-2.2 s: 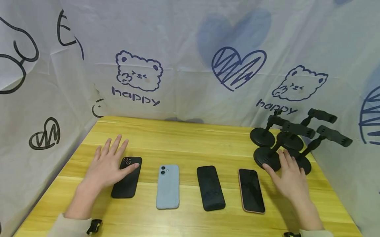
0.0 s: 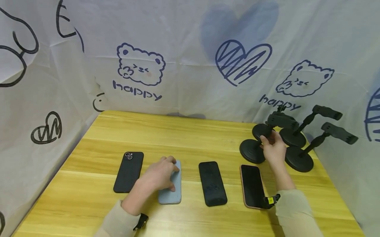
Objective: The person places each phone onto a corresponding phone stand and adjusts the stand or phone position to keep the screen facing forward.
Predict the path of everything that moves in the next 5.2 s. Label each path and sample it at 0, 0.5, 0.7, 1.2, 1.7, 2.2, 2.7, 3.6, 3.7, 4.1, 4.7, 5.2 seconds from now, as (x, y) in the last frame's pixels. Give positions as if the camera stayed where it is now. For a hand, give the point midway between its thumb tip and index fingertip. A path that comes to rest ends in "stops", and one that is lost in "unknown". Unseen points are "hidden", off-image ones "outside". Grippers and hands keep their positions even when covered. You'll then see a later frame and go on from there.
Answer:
black phone stand with round base: (264, 138) (242, 132) (232, 128) (213, 125) (206, 126) (206, 125) (206, 125) (205, 123) (204, 123) (196, 121) (176, 119) (161, 115)
left hand: (177, 178) (177, 178) (177, 179) (176, 179) (176, 179) (186, 157) (198, 114) (207, 111) (206, 110) (198, 109) (178, 105) (162, 103)
right hand: (260, 132) (239, 125) (229, 124) (210, 121) (203, 122) (204, 122) (203, 123) (203, 121) (202, 120) (194, 121) (182, 134) (168, 135)

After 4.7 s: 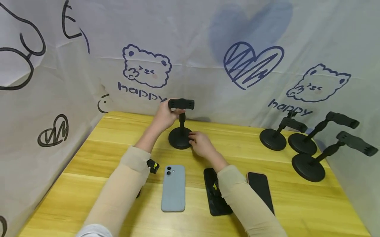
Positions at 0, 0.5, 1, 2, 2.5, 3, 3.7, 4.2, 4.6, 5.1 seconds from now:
black phone stand with round base: (182, 122) (166, 118) stops
phone in black case: (139, 193) (139, 193) (139, 193) (139, 193) (139, 193) (139, 193) (135, 179) (135, 179) (136, 179) (143, 168)
left hand: (184, 108) (167, 106) (164, 106) (162, 105) (146, 107) (137, 134) (137, 164) (139, 167) (141, 166) (144, 153)
right hand: (187, 137) (173, 138) (174, 106) (167, 97) stops

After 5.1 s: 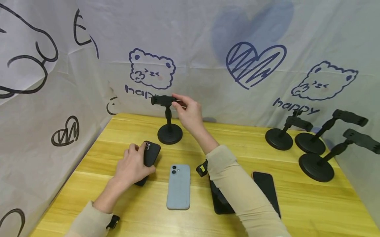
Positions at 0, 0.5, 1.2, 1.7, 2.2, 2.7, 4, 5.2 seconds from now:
phone in black case: (146, 162) (151, 130) (155, 117) (161, 120) (178, 126) (190, 133) (197, 130) (192, 129)
left hand: (150, 152) (154, 128) (157, 116) (164, 119) (181, 127) (190, 133) (194, 133) (187, 132)
right hand: (172, 99) (172, 99) (172, 99) (182, 101) (190, 121) (199, 129) (208, 128) (210, 124)

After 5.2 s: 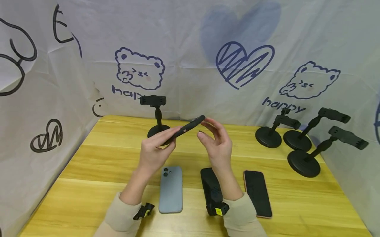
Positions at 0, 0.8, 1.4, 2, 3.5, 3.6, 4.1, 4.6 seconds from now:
phone in black case: (182, 131) (188, 139) (195, 136) (193, 132) (196, 129) (196, 127) (188, 105) (174, 78)
left hand: (178, 134) (182, 141) (181, 141) (178, 137) (139, 99) (141, 99) stops
right hand: (201, 125) (197, 133) (205, 128) (199, 129) (200, 129) (200, 127) (192, 106) (179, 80)

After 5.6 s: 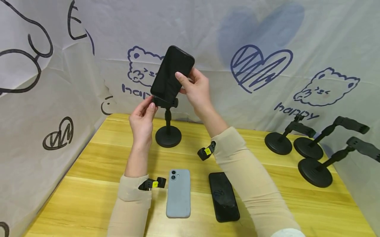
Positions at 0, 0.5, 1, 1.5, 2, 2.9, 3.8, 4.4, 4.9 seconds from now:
phone in black case: (173, 74) (173, 80) (173, 81) (173, 80) (173, 81) (171, 81) (168, 82) stops
right hand: (176, 74) (176, 80) (176, 83) (177, 83) (177, 84) (175, 84) (172, 83) stops

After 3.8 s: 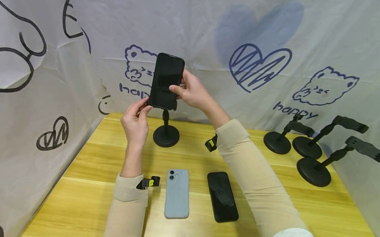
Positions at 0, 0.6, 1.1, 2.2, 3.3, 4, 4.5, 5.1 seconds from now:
phone in black case: (166, 82) (166, 83) (165, 83) (162, 82) (161, 87) (161, 89) (161, 92) (162, 93)
right hand: (170, 83) (169, 84) (168, 83) (168, 72) (167, 77) (168, 80) (168, 82) (169, 84)

